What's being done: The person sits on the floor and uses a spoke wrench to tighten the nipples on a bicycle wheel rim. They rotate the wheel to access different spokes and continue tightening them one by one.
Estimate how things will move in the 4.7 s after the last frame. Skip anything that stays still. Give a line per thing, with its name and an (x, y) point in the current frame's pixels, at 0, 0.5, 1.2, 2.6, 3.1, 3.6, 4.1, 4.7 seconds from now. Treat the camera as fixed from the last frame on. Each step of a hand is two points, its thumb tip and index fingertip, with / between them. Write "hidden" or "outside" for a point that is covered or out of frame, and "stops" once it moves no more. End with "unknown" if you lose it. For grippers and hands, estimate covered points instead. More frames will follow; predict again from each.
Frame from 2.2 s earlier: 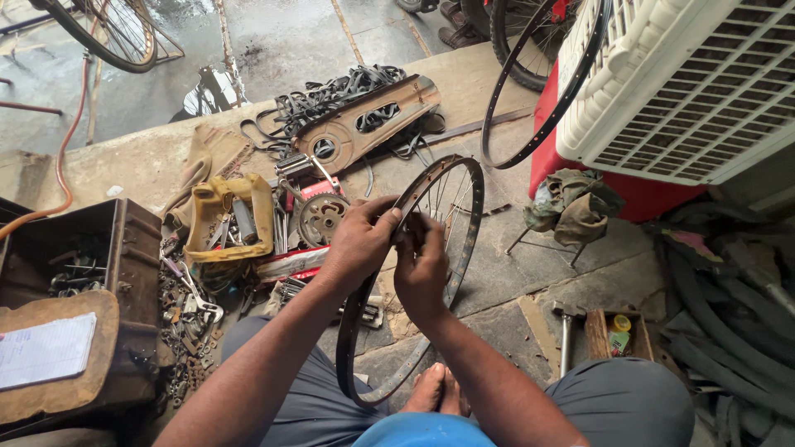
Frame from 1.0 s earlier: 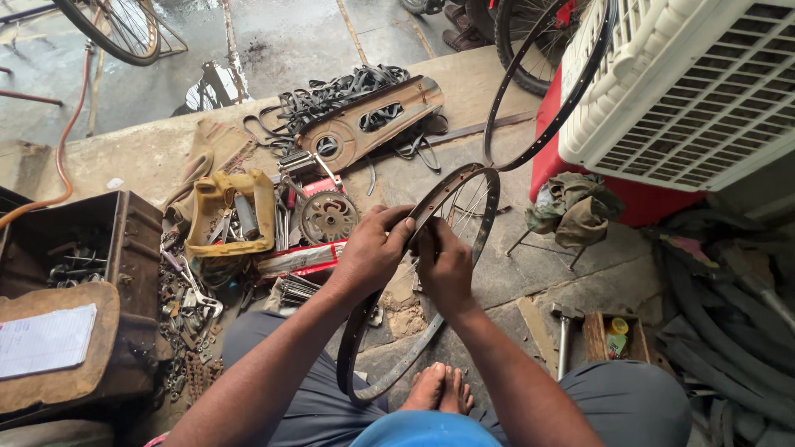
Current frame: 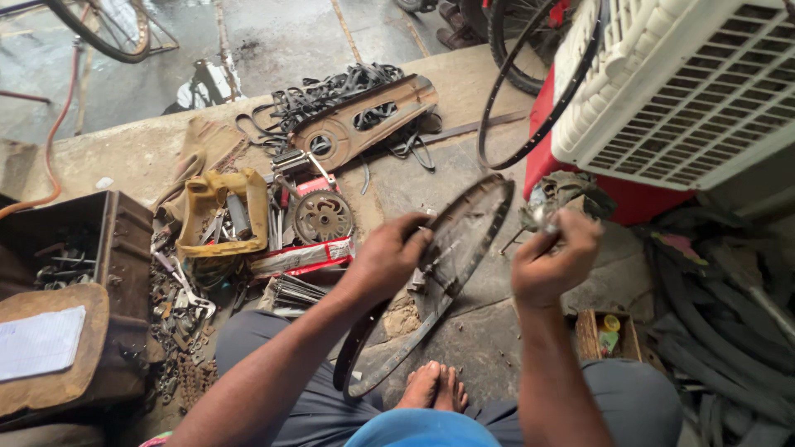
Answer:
rusty spoked bicycle wheel rim: (425, 284) (424, 290) (423, 286) (421, 272) (416, 269) (421, 269) (417, 274) (419, 276)
small round metal spoke wrench: (547, 221) (447, 174) (438, 173) (443, 237) (422, 240) (422, 251) (418, 239) hidden
left hand: (429, 234)/(433, 226) (435, 242)/(443, 227) (484, 325)/(485, 319) (402, 214)/(403, 218) (394, 214)/(394, 200) (406, 216)/(405, 197) (402, 216)/(400, 200) (403, 227)/(408, 210)
right hand: (544, 217)/(556, 217) (457, 170)/(458, 170) (447, 169)/(449, 172) (437, 252)/(446, 237) (412, 251)/(423, 239) (402, 241)/(417, 235) (409, 237)/(421, 228) (419, 236)/(406, 242)

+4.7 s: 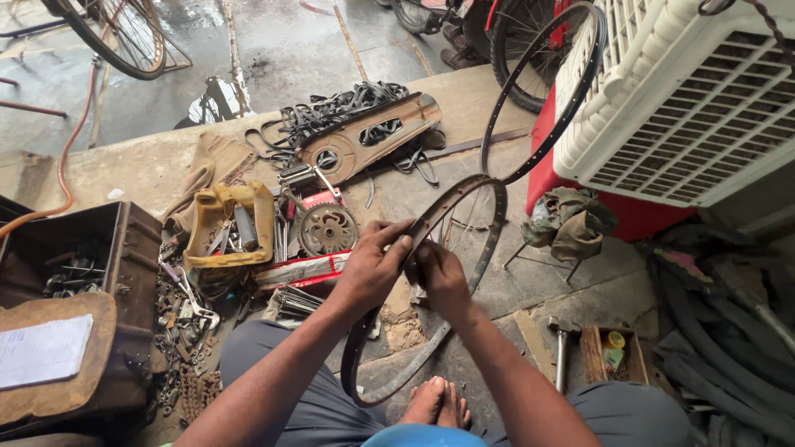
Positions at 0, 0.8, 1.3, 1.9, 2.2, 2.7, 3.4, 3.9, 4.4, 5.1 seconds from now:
rusty spoked bicycle wheel rim: (422, 289) (432, 303) (430, 309) (428, 309) (429, 308) (430, 308) (433, 312) (435, 309) (437, 303) (443, 301)
small round metal spoke wrench: hidden hidden (437, 283) (439, 274) (437, 281) (438, 285) (460, 262) (460, 265) (465, 263) (460, 272)
left hand: (407, 240)/(412, 223) (426, 269)/(433, 242) (423, 269)/(417, 252) (420, 267)/(413, 250) (423, 267)/(416, 254) (425, 267)/(418, 253) (434, 265)/(433, 246) (434, 259)/(431, 237) (437, 257)/(431, 235) (438, 264)/(428, 251)
right hand: (422, 249)/(410, 256) (445, 268)/(434, 265) (434, 284)/(437, 261) (440, 269)/(437, 260) (446, 274)/(445, 261) (438, 282)/(443, 267) (457, 252)/(456, 250) (462, 253)/(461, 247) (463, 254)/(464, 248) (464, 268)/(462, 256)

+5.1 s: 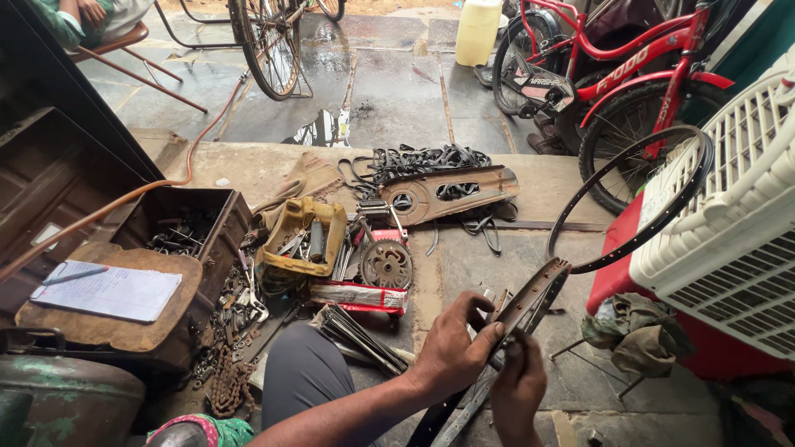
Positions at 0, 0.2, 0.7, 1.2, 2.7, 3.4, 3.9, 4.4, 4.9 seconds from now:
small round metal spoke wrench: (509, 346) (518, 339) (514, 347) (509, 351) (508, 341) (505, 347) (496, 349) (494, 352) (485, 350)
left hand: (495, 329)/(486, 314) (501, 325)/(503, 303) (500, 324)/(499, 303) (496, 327)/(490, 305) (493, 328)/(487, 310) (496, 324)/(494, 300) (491, 324)/(485, 301) (488, 327)/(482, 307) (482, 328)/(475, 308)
right hand: (514, 343)/(515, 330) (521, 329)/(521, 320) (520, 333)/(522, 329) (516, 342)/(515, 332) (509, 343)/(514, 328) (512, 335)/(513, 328) (503, 349)/(505, 334) (491, 354)/(500, 336) (492, 353)/(499, 338)

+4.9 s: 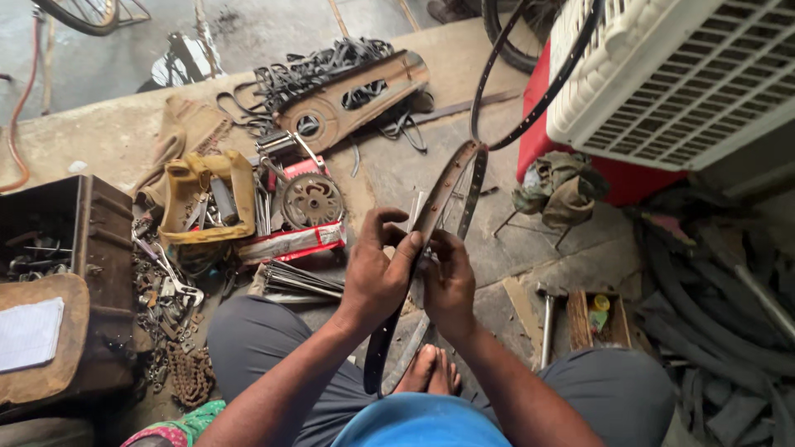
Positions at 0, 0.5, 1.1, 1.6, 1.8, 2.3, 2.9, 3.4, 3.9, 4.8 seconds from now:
rusty spoked bicycle wheel rim: (425, 269) (428, 265) (424, 262) (424, 265) (424, 267) (421, 272) (427, 272) (449, 279) (436, 258) (437, 251)
small round metal spoke wrench: (427, 256) (428, 256) (427, 252) (424, 251) (422, 252) (425, 259) (433, 270) (487, 289) (475, 259) (432, 234)
left hand: (416, 239)/(404, 220) (409, 248)/(396, 215) (403, 242)/(396, 217) (409, 248)/(414, 233) (410, 249)/(413, 236) (375, 222)/(371, 228) (371, 192)/(390, 202) (470, 235)/(470, 240) (419, 224)/(421, 220) (414, 217)/(418, 200)
right hand: (435, 256)/(437, 240) (427, 263)/(434, 237) (419, 253)/(429, 233) (428, 241)/(421, 237) (424, 251)/(424, 243) (429, 258)/(422, 250) (437, 266)/(434, 263) (495, 289)/(487, 281) (480, 261)/(481, 253) (415, 239)/(431, 231)

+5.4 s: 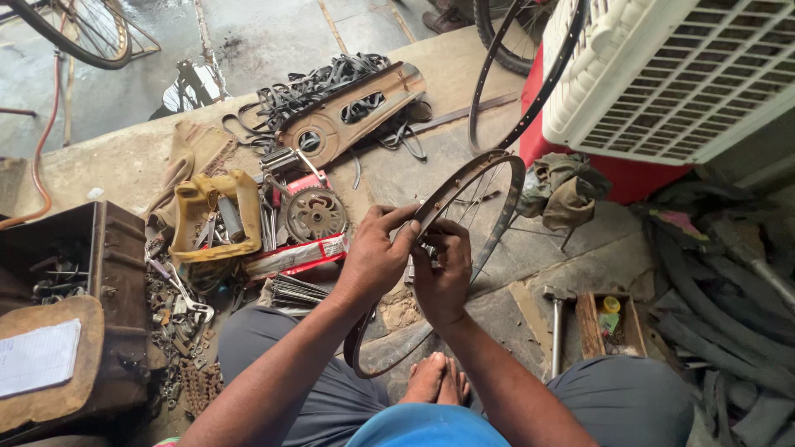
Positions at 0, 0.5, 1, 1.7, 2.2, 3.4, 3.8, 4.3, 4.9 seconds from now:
rusty spoked bicycle wheel rim: (434, 263) (436, 266) (440, 271) (436, 291) stops
small round metal spoke wrench: (427, 245) (436, 246) (443, 263) (462, 253) (454, 256) (461, 240) (453, 249) (453, 248) (463, 237)
left hand: (415, 227)/(416, 209) (420, 228)/(422, 210) (428, 235)/(428, 222) (437, 251)/(440, 229) (433, 252)/(426, 224) (437, 239)/(432, 208) (433, 244)/(425, 220) (435, 243)/(427, 218) (434, 241)/(432, 209)
right hand: (414, 243)/(429, 237) (437, 236)/(437, 232) (428, 256)/(450, 232) (460, 246)/(466, 237) (453, 253)/(452, 236) (460, 238)/(458, 229) (456, 251)/(453, 234) (455, 250)/(453, 235) (461, 238)/(460, 228)

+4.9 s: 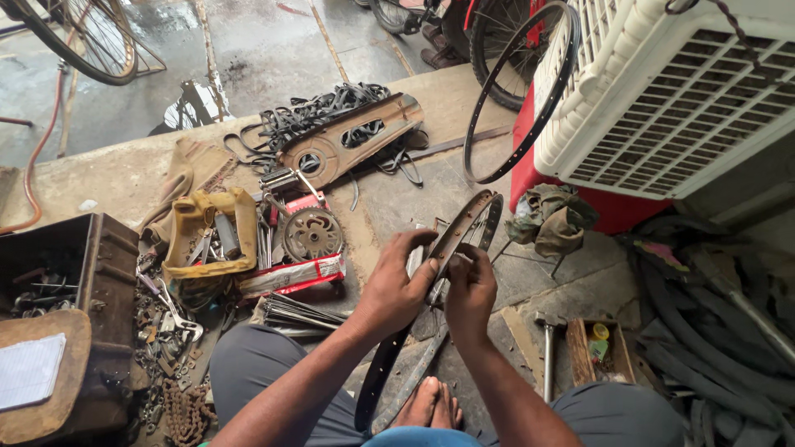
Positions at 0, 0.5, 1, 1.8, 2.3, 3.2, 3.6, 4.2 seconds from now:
left hand: (433, 264)/(431, 233) (437, 263)/(434, 232) (437, 264)/(437, 232) (433, 267)/(427, 242) (436, 262)/(429, 239) (441, 263)/(444, 226) (439, 266)/(447, 253) (442, 261)/(445, 250)
right hand: (457, 262)/(456, 252) (459, 258)/(457, 251) (458, 253)/(456, 250) (450, 273)/(450, 258) (441, 276)/(444, 258) (461, 258)/(462, 248) (462, 256)/(459, 249) (452, 264)/(448, 263)

